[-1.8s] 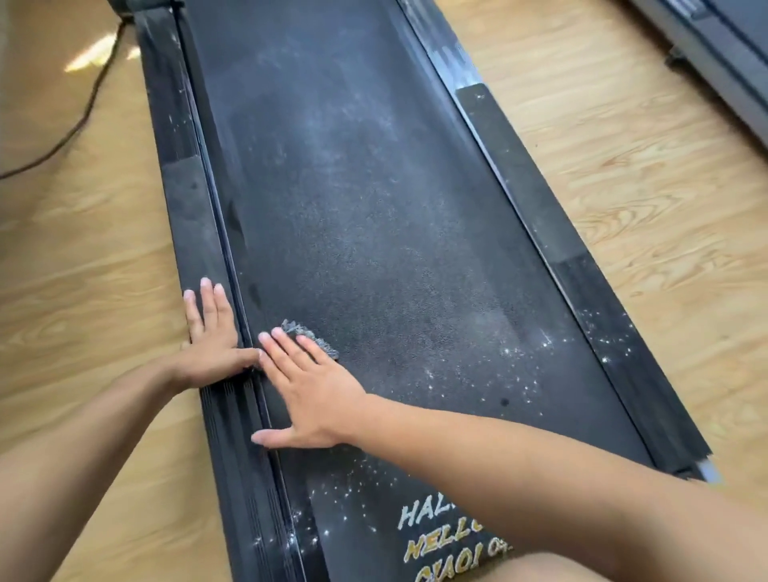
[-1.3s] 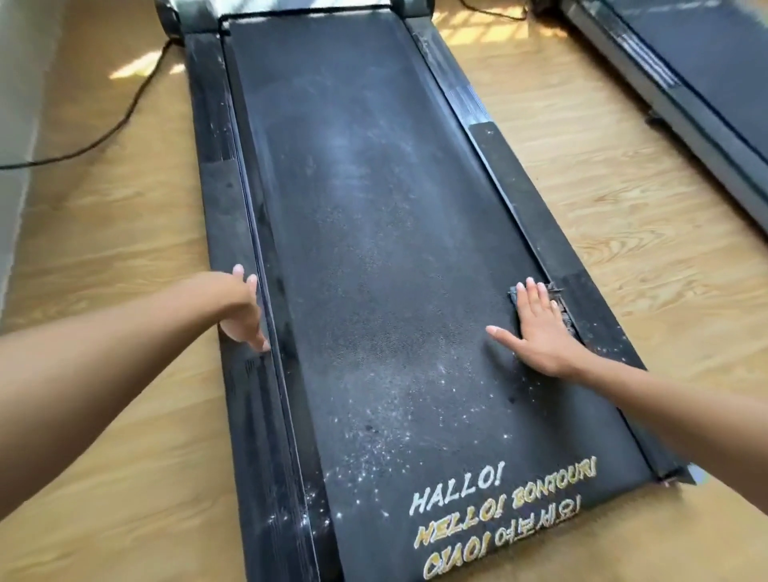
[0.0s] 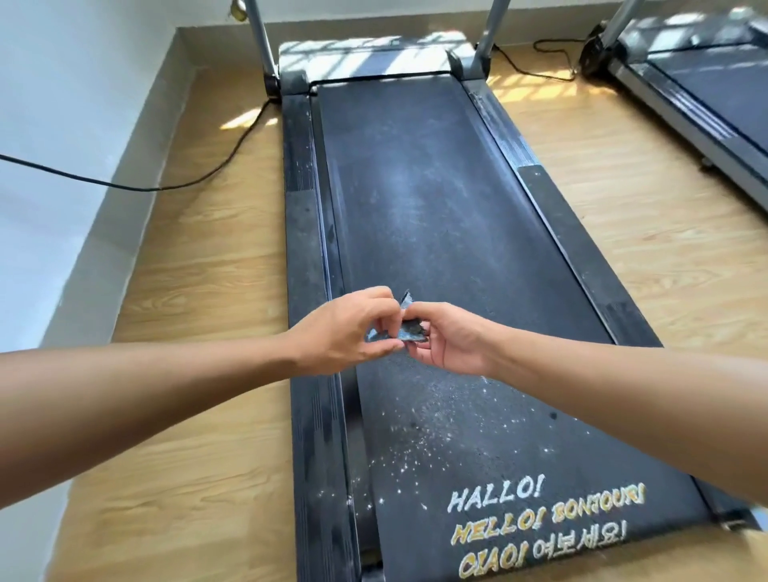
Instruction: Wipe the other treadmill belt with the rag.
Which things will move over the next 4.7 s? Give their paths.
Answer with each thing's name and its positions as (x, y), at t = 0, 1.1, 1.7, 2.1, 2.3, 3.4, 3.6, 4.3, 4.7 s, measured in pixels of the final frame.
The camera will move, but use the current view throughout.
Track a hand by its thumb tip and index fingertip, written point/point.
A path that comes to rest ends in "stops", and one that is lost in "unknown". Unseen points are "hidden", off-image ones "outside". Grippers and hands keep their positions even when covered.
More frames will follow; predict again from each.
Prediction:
blue-grey striped rag: (403, 326) (373, 289) (360, 288) (370, 305) (375, 306) (374, 345) (378, 415) (369, 360) (371, 343)
left hand: (401, 346)/(390, 334) (346, 265)/(344, 269) (324, 247)/(325, 253) (365, 300)/(354, 292) (367, 292)/(361, 300) (339, 312)/(353, 292) (339, 314)/(353, 292) (345, 324)/(353, 293) (346, 325)/(354, 293)
right hand: (395, 317)/(390, 319) (370, 332)/(376, 330) (380, 288)/(390, 282) (387, 281)/(390, 288) (386, 276)/(398, 290) (353, 360)/(376, 326) (360, 440)/(379, 393) (353, 387)/(376, 340) (375, 350)/(384, 356)

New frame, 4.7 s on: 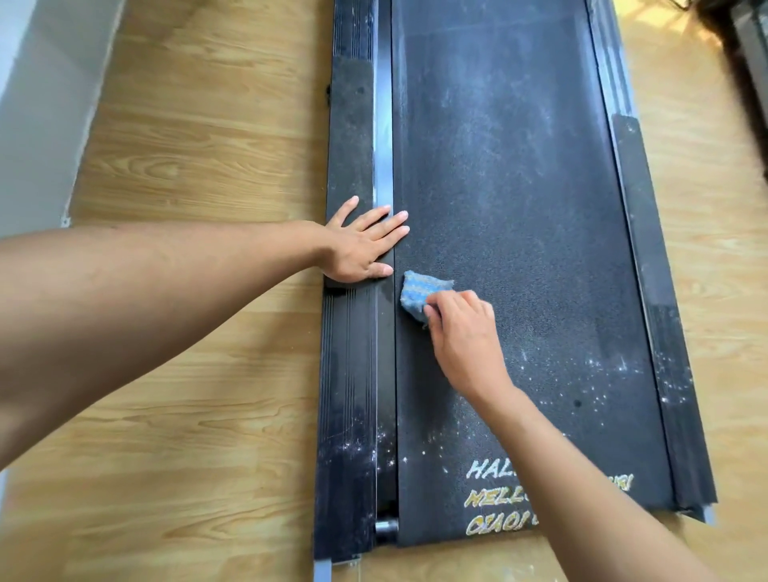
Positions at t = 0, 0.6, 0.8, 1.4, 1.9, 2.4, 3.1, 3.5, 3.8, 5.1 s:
blue-grey striped rag: (422, 295) (420, 297) (418, 317) (423, 371) (422, 384) (429, 445) (441, 297) (446, 387) (470, 293) (518, 336)
left hand: (391, 264)/(404, 224) (391, 264)/(403, 225) (391, 264)/(403, 224) (390, 264)/(403, 225) (389, 261)/(403, 222) (392, 265)/(405, 224) (396, 263)/(397, 229) (399, 267)/(402, 235) (391, 268)/(397, 232) (422, 285)/(394, 238)
right hand: (429, 306)/(433, 313) (445, 326)/(430, 314) (448, 346)/(428, 336) (388, 395)/(413, 342) (390, 396)/(414, 350) (390, 474)/(417, 418) (399, 311)/(424, 269) (405, 391)/(440, 351) (431, 301)/(465, 266) (472, 348)/(512, 311)

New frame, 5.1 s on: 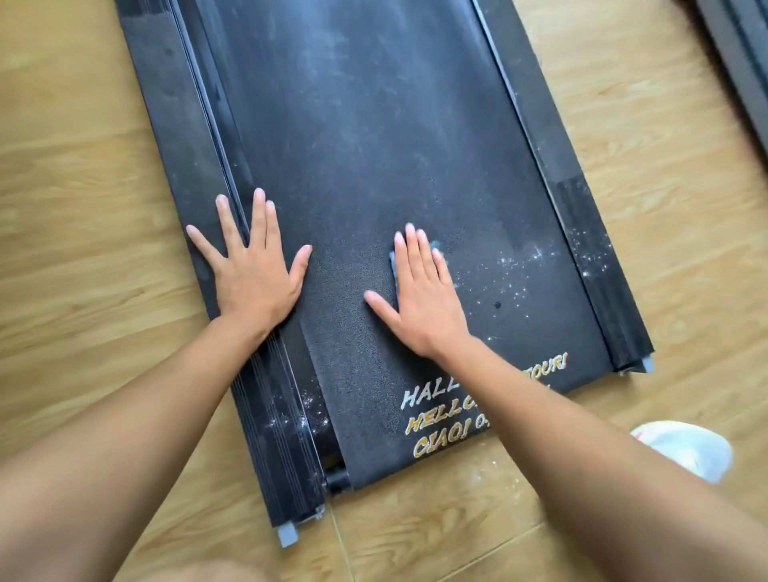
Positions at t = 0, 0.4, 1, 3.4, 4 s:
blue-grey striped rag: (415, 263) (413, 246) (451, 265) (537, 232) (500, 134)
right hand: (371, 290)/(405, 239) (368, 273)/(400, 220) (405, 284)/(441, 237) (498, 270)/(523, 215) (459, 153)/(494, 113)

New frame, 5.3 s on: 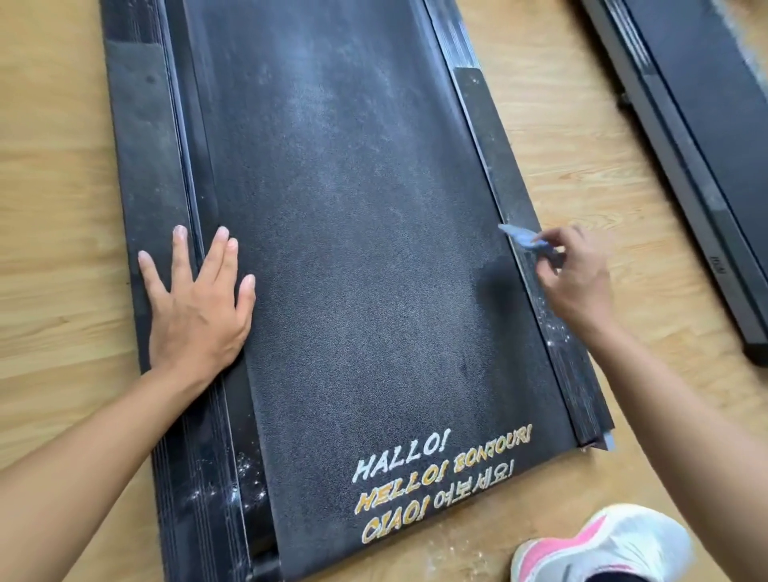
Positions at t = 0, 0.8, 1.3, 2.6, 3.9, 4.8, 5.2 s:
blue-grey striped rag: (529, 241) (389, 257) (406, 269) (449, 202) (276, 347) (306, 367) (475, 339)
left hand: (247, 280)/(225, 241) (196, 271)/(202, 230) (166, 273)/(182, 230) (179, 278)/(185, 240) (187, 257)/(184, 245) (202, 260)/(187, 238) (200, 263)/(183, 239)
right hand: (545, 263)/(535, 247) (327, 275)/(375, 231) (367, 299)/(392, 246) (388, 186)/(439, 173) (208, 427)/(229, 340) (224, 425)/(270, 341) (428, 369)/(455, 315)

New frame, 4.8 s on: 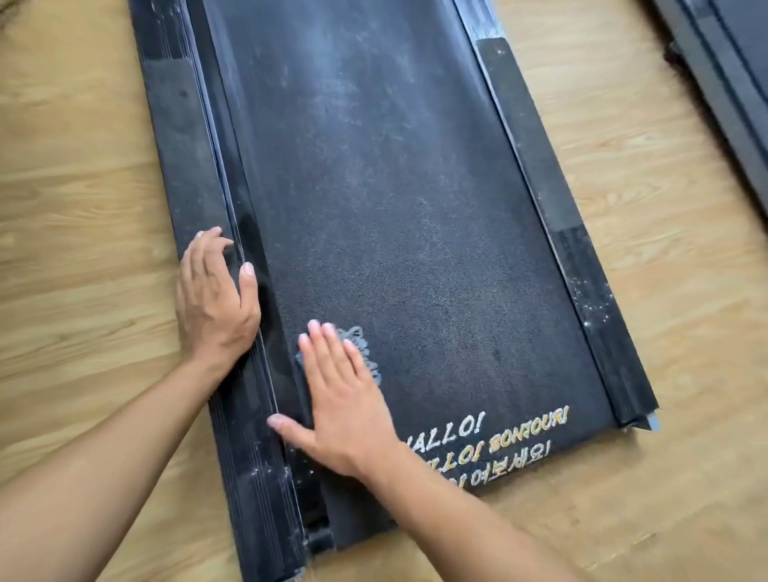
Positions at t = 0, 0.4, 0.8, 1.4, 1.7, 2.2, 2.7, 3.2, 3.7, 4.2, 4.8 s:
blue-grey striped rag: (344, 358) (508, 323) (471, 357) (564, 362) (509, 387) (481, 408) (429, 445) (512, 446) (536, 439) (382, 372) (306, 145)
left hand: (244, 263)/(229, 244) (243, 266)/(226, 244) (248, 266)/(230, 248) (249, 272)/(230, 255) (253, 269)/(232, 254) (247, 273)/(228, 252) (255, 268)/(232, 248) (251, 270)/(229, 248) (257, 268)/(233, 248) (248, 269)/(232, 253) (199, 116)/(188, 93)
right hand: (276, 412)/(310, 335) (461, 355)/(487, 301) (403, 376)/(454, 322) (516, 379)/(545, 332) (443, 411)/(490, 353) (439, 456)/(456, 389) (362, 497)/(407, 417) (463, 485)/(487, 424) (481, 429)/(531, 406) (332, 414)/(345, 348) (258, 171)/(279, 129)

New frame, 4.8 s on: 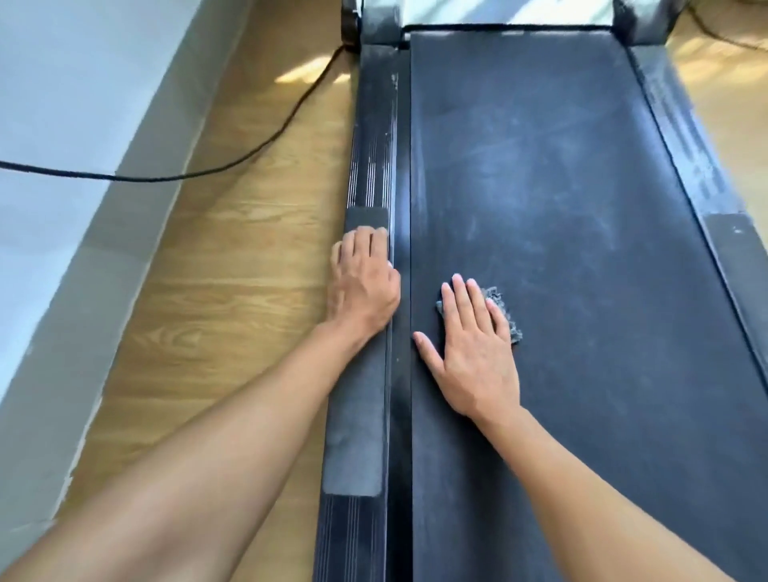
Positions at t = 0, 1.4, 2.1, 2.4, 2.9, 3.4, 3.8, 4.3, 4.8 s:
blue-grey striped rag: (482, 312) (399, 50) (402, 43) (404, 130) (406, 107) (425, 233) (415, 229) (402, 208) (397, 337)
left hand: (385, 268)/(380, 242) (391, 197)/(375, 157) (391, 196)/(376, 157) (389, 194)/(374, 156) (390, 198)/(375, 159) (389, 193)/(377, 162) (372, 352)/(359, 311) (377, 401)/(362, 354) (376, 404)/(367, 355)
right hand: (426, 330)/(456, 287) (410, 66)/(410, 63) (405, 58)/(410, 40) (413, 154)/(407, 137) (414, 132)/(411, 108) (415, 270)/(412, 231) (415, 269)/(414, 227) (399, 232)/(404, 202) (430, 380)/(403, 327)

